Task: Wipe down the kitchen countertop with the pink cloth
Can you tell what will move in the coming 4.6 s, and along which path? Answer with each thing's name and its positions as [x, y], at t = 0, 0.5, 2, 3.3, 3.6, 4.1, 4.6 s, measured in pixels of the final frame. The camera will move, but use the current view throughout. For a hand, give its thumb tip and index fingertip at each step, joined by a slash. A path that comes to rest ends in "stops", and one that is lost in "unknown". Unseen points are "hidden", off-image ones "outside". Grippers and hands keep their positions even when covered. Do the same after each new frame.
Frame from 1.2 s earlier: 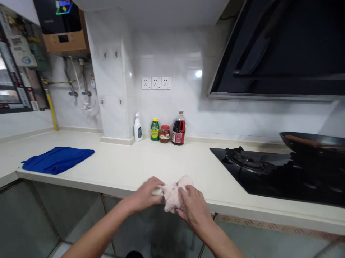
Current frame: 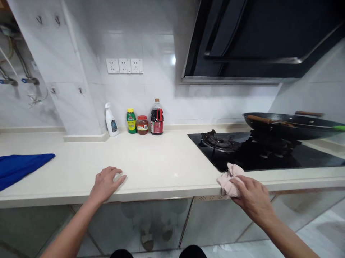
pink cloth: [231, 181] [142, 188] [227, 164] [166, 156] [128, 178] [164, 181] [208, 184]
left hand: [123, 176]/[122, 174] [120, 170]/[121, 172] [121, 173]/[121, 174] [122, 173]/[121, 167] [119, 170]/[118, 165] [119, 170]/[120, 171] [122, 171]/[122, 172]
right hand: [234, 193]/[230, 182] [135, 194]/[134, 190] [239, 153]/[232, 148] [158, 156]/[163, 150] [125, 186]/[124, 174] [167, 192]/[166, 181] [213, 197]/[209, 184]

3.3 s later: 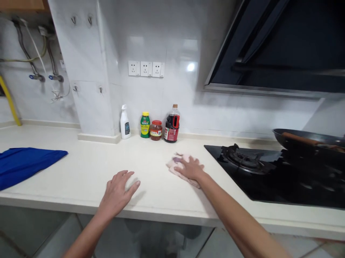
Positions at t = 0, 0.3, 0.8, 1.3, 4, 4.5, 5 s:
pink cloth: [182, 168] [142, 189] [184, 200] [236, 211] hidden [297, 232] [231, 231]
right hand: [174, 166]/[179, 159] [138, 198]/[137, 183] [188, 216]/[187, 200] [243, 229]/[238, 212] unknown

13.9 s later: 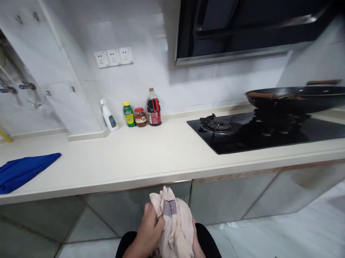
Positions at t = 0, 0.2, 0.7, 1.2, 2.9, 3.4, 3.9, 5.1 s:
pink cloth: [172, 222] [187, 220] [226, 193] [257, 171] [232, 194] [201, 193] [192, 185] [216, 162]
left hand: [156, 206]/[160, 199] [158, 198]/[156, 195] [157, 162]/[157, 159] [157, 159]/[155, 156] [155, 160]/[155, 156] [157, 160]/[156, 156] [158, 161]/[156, 157] [154, 163]/[156, 161]
right hand: [186, 226]/[174, 223] [204, 218]/[183, 216] unknown

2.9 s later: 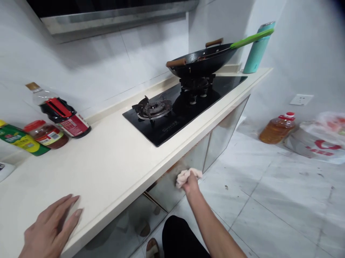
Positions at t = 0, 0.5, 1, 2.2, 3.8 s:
pink cloth: [188, 177] [161, 198] [146, 201] [151, 172] [93, 225]
left hand: [74, 212]/[78, 199] [75, 213]/[78, 200] [74, 216]/[79, 202] [65, 228]/[74, 215] outside
right hand: [192, 164]/[186, 166] [152, 202]/[158, 197] [138, 208]/[146, 197] [135, 179]/[137, 167] [109, 228]/[89, 229]

